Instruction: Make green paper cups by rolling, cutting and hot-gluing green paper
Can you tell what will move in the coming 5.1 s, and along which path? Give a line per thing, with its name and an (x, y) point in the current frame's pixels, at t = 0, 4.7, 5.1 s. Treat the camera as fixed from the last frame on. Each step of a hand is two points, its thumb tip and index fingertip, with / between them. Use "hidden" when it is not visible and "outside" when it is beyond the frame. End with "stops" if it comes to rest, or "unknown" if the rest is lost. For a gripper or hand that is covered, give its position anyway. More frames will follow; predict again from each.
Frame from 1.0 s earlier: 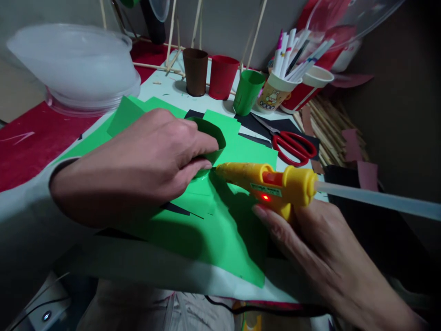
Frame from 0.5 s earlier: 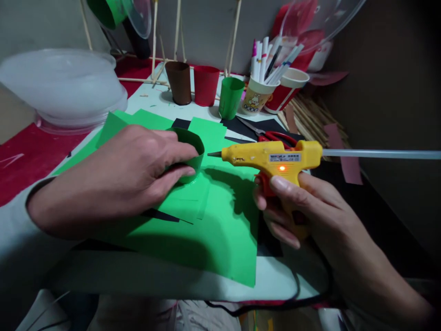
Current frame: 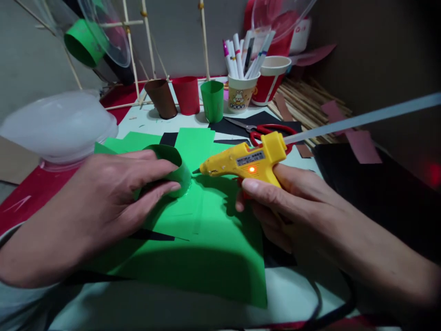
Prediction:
yellow hot glue gun: (248, 165) (361, 118) hidden
right hand: (239, 179)/(252, 210) (334, 135)/(303, 177) (356, 137)/(311, 190)

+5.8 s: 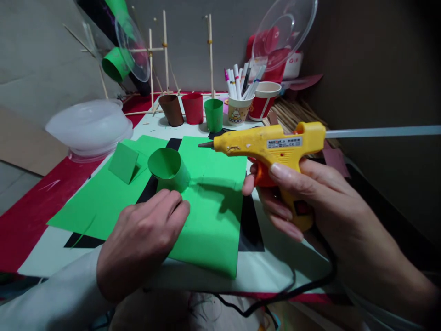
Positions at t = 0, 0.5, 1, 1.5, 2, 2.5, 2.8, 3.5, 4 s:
yellow hot glue gun: (276, 152) (276, 155) (267, 156) (267, 158) (265, 159) (261, 157) (263, 154) (265, 152) (268, 151)
wide rolled green paper cup: (169, 170) (169, 170) (169, 170) (169, 170) (169, 170) (169, 170) (166, 175) (169, 182) hidden
left hand: (178, 212)/(186, 210) (177, 212)/(184, 210) (175, 208)/(185, 215) (177, 211)/(186, 216) (176, 211)/(189, 216) (181, 238)/(191, 211) (169, 253)/(183, 222) (143, 243)/(163, 222) unknown
right hand: (268, 161)/(266, 197) (264, 165)/(251, 195) (259, 169)/(248, 198) (255, 176)/(248, 200) (257, 172)/(244, 196) (251, 168)/(243, 192) (252, 167)/(245, 190) (256, 164)/(244, 186) (258, 162)/(249, 186)

